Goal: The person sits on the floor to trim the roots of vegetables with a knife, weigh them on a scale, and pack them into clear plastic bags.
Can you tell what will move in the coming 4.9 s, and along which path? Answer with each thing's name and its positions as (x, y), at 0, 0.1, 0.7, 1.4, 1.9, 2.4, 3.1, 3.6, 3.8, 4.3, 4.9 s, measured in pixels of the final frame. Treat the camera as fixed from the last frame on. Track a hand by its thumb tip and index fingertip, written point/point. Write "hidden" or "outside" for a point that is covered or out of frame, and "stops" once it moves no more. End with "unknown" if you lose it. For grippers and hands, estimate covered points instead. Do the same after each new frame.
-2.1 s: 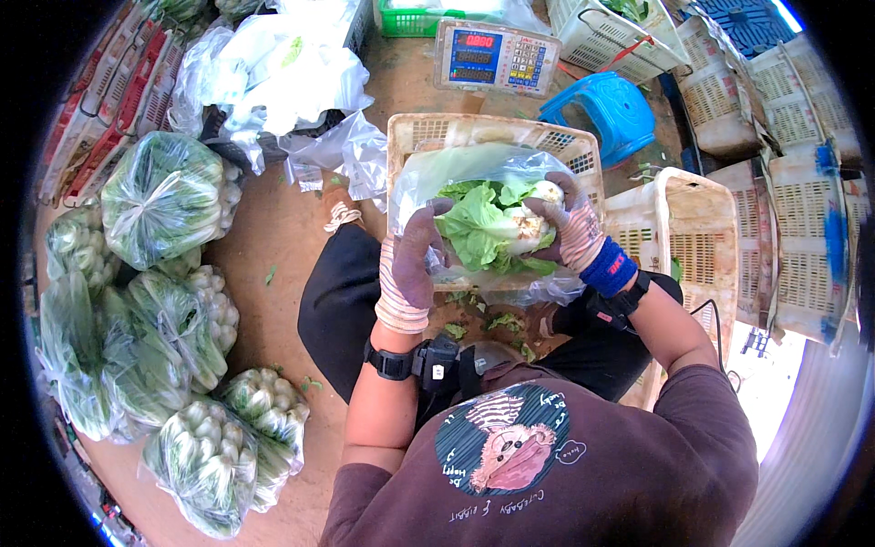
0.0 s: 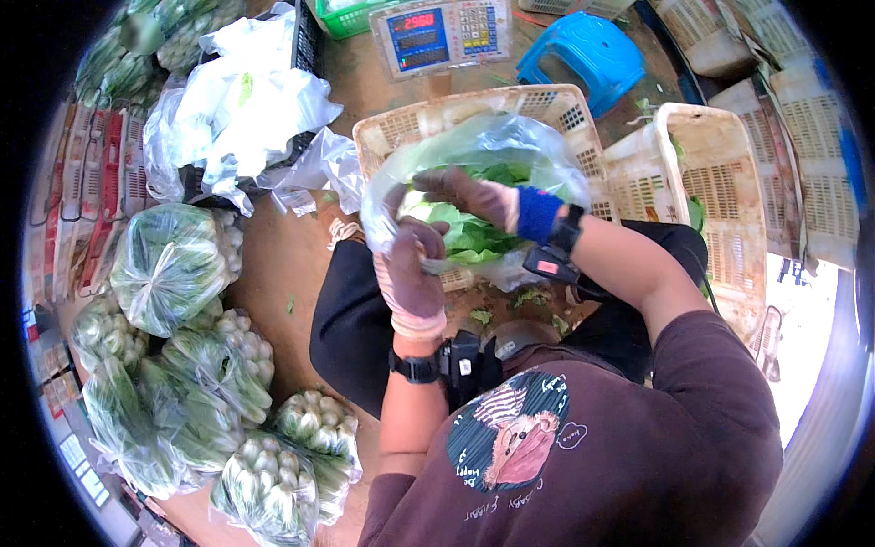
clear plastic bag: (476, 191) (480, 186) (508, 199) (499, 183) (500, 170) (492, 198) stops
green cabbage with white base: (465, 219) (455, 197) (455, 197) (490, 198) (480, 202) (481, 218) hidden hidden hidden hidden hidden
small dark green leaf: hidden (455, 247) (757, 440) hidden hidden hidden hidden hidden hidden hidden hidden
pale green cabbage head: hidden hidden hidden hidden hidden hidden (734, 257) (734, 257) (723, 201) (786, 214) (749, 191)
left hand: (402, 224)/(402, 188) (387, 215)/(396, 177) (413, 200)/(420, 175) (394, 186)/(412, 168) (305, 234)/(335, 154) (363, 241)/(386, 217) (729, 229)/(720, 221) (675, 192)/(661, 171) (679, 192)/(667, 174) (687, 189)/(680, 168) (691, 152)/(681, 154)
right hand: (449, 183)/(417, 190) (459, 260)/(433, 225) (755, 444)/(760, 438) (540, 163)/(539, 168) (750, 96)/(717, 86) (647, 187)/(638, 186) (723, 237)/(715, 226) (685, 201)/(684, 214) (687, 201)/(688, 215) (724, 229)/(744, 218) (714, 229)/(711, 232)

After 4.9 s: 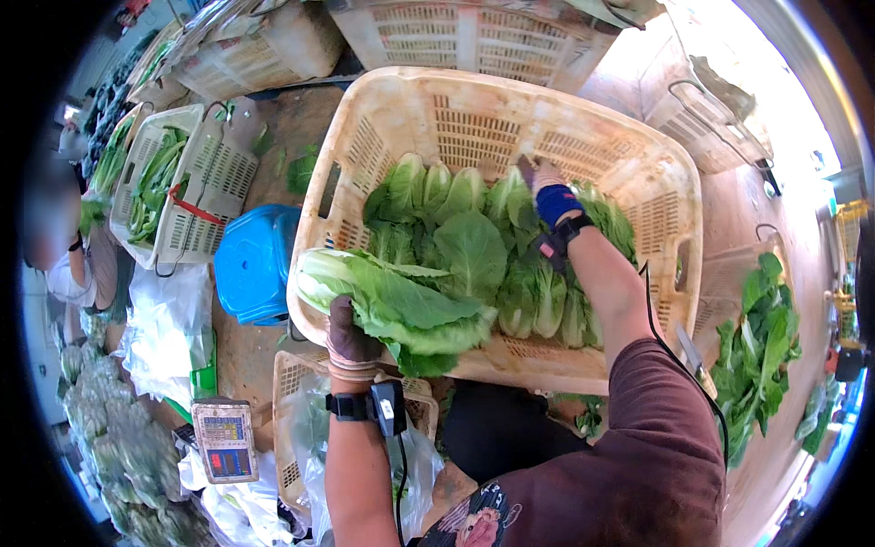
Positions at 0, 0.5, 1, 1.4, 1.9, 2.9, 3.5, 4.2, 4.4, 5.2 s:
pale green cabbage head: (390, 301) (383, 307) (390, 305) (387, 304) (388, 374) outside outside outside outside outside
pale green cabbage head: (517, 205) (517, 205) (517, 205) (524, 207) (533, 195) (460, 450) (472, 432) (450, 506) (466, 531) (467, 543)
left hand: (346, 301)/(364, 274) (349, 309)/(364, 282) (356, 309)/(362, 279) (368, 313)/(366, 279) (347, 291)/(355, 264) (531, 546)/(527, 522) (531, 523)/(527, 501) outside outside outside
right hand: (522, 166)/(527, 165) (536, 187)/(547, 177) (522, 159)/(538, 168) (539, 178)/(550, 167) (557, 185)/(548, 137) (564, 456)/(571, 437) (803, 457)/(806, 438) (522, 538)/outside outside outside

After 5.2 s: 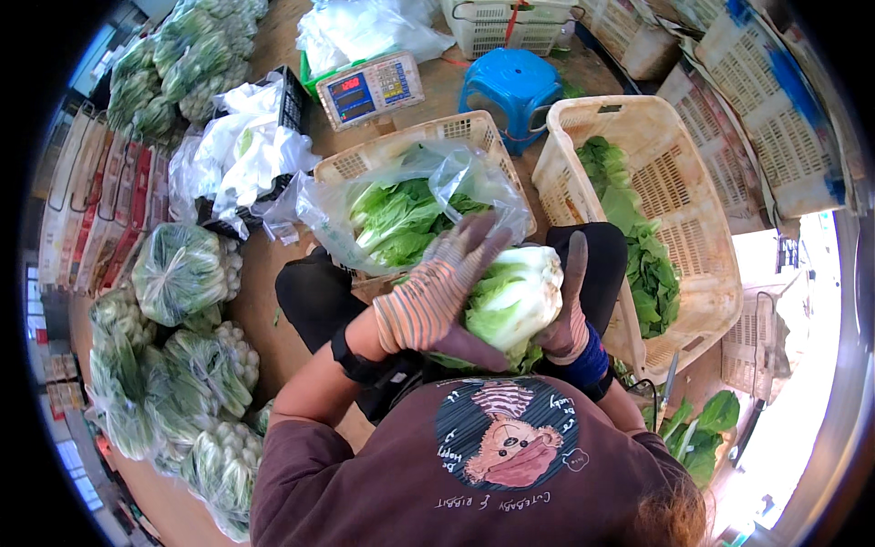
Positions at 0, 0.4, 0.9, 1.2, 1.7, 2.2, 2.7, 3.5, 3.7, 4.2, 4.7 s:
clear plastic bag: (410, 208) (410, 208) (410, 208) (423, 197) (439, 193) (428, 191) (454, 164) (509, 135) (518, 133) (453, 185) (574, 144)
pale green cabbage head: (509, 304) (458, 305) (396, 290) (339, 265) (357, 199) (320, 209) (433, 178) (481, 171) (481, 174) (491, 170) hidden
pale green cabbage head: (526, 273) (459, 260) (412, 254) (357, 232) (378, 170) (337, 184) (450, 148) (474, 146) (474, 148) (485, 148) hidden
left hand: (497, 361)/(512, 236) (453, 359)/(461, 273) (379, 293)/(384, 268) (300, 267)/(320, 242) (325, 192)/(330, 170) (286, 216)/(291, 193) (423, 203)/(456, 146) (483, 152)/(486, 138) (477, 150)/(478, 137) (346, 222)/(344, 200) (595, 170)/(596, 171)
right hand: (506, 306)/(507, 261) (447, 320)/(457, 199) (452, 167)/(420, 157) (449, 226)/(469, 209) (456, 225)/(470, 214) (489, 150)/(482, 155) (543, 108)/(524, 120) (477, 123)/(470, 141) (479, 121)/(471, 138) (487, 110)/(486, 110) (580, 242)/(576, 233)

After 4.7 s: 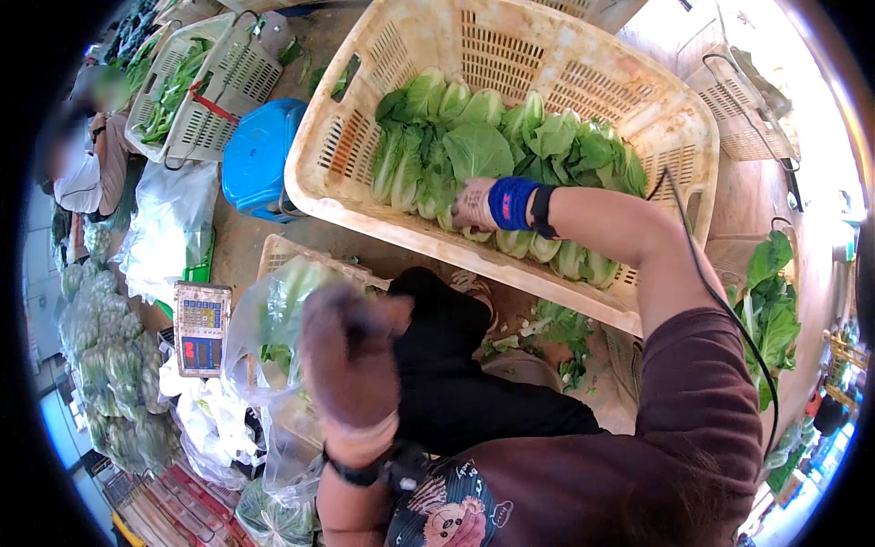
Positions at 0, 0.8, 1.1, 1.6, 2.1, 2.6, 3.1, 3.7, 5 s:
broad-leafed cabbage head: (476, 171) (491, 157) (470, 154) (347, 264) (345, 259) (344, 270) (346, 273) outside (464, 495)
cabbage head with brownish root: hidden hidden hidden (510, 205) (514, 195) (521, 196) (511, 171) (375, 454) (409, 421)
left hand: (344, 312)/(349, 301) (367, 229)/(376, 232) (457, 241)/(385, 194) (290, 271)/(272, 246) (308, 266)/(274, 245) (299, 267)/(278, 250) (294, 285)/(277, 254) outside (453, 492)/(449, 477)
right hand: (473, 223)/(461, 218) (511, 178)/(482, 141) (498, 184)/(480, 120) (509, 236)/(489, 220) (517, 219)/(501, 213) (532, 222)/(513, 214) (552, 186)/(532, 153) (466, 512)/(354, 406) (459, 387)/(386, 379)

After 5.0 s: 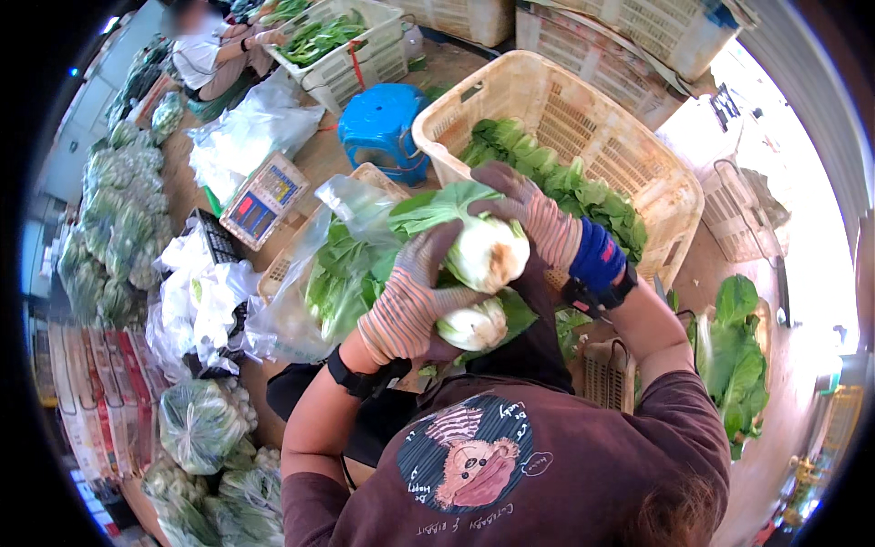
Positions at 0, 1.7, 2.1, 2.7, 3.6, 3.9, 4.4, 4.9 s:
clear plastic bag: (335, 271) (335, 271) (335, 271) (335, 271) (321, 297) (310, 280) (301, 283) (327, 281)
broad-leafed cabbage head: (479, 323) (343, 385) (347, 368) (335, 373) (300, 273) (347, 264) (353, 278) (309, 290)
cabbage head with brownish root: (465, 243) (313, 278) (327, 253) (349, 247) (293, 261) (262, 269) (260, 272) (324, 248)
left hand: (462, 336)/(481, 283) (262, 405)/(267, 354) (283, 401)/(276, 346) (287, 411)/(271, 352) (235, 371)/(240, 346) (228, 369)/(237, 334) (228, 370)/(237, 331) (238, 349)/(222, 333)
right hand: (497, 255)/(472, 199) (309, 270)/(295, 245) (338, 269)/(305, 246) (319, 291)/(316, 284) (294, 292)/(263, 268) (310, 314)/(309, 304) (316, 316)/(317, 302) (406, 212)/(395, 199)

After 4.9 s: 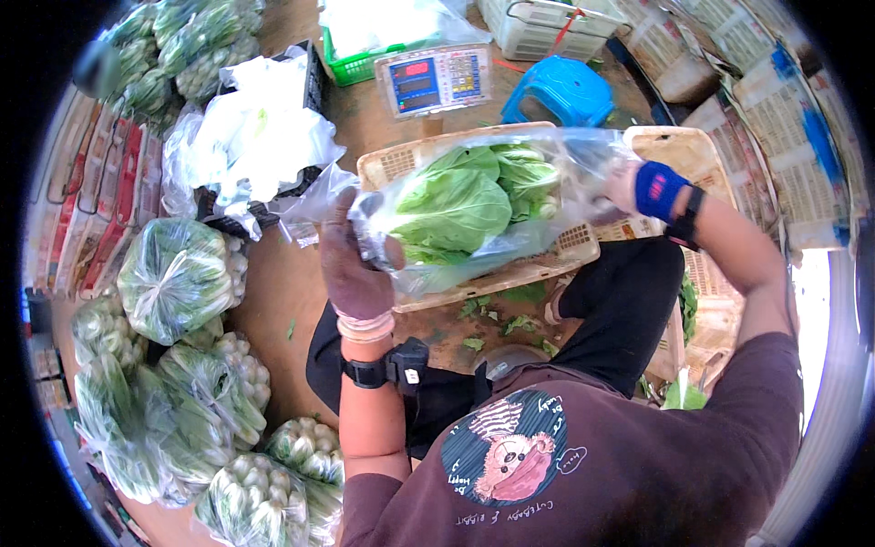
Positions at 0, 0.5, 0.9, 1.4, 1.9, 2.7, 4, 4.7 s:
clear plastic bag: (472, 208) (500, 204) stops
cabbage head with brownish root: (522, 181) (583, 206) hidden hidden hidden hidden hidden hidden
pale green cabbage head: hidden hidden (657, 276) (628, 280) (688, 270) (728, 308) (700, 240) (712, 234)
left hand: (378, 231)/(348, 193) (374, 214)/(337, 178) (756, 314)/(752, 296) (742, 238)/(747, 238) (689, 230)/(687, 224) (723, 295)/(725, 288) (708, 198)/(702, 209) (707, 186)/(710, 197)
right hand: (607, 206)/(598, 186) (719, 254)/(722, 240) (671, 276)/(672, 270) (605, 296)/(600, 285) (684, 279)/(697, 252) (746, 293)/(740, 277) (730, 253)/(732, 242) (628, 341)/(623, 337)

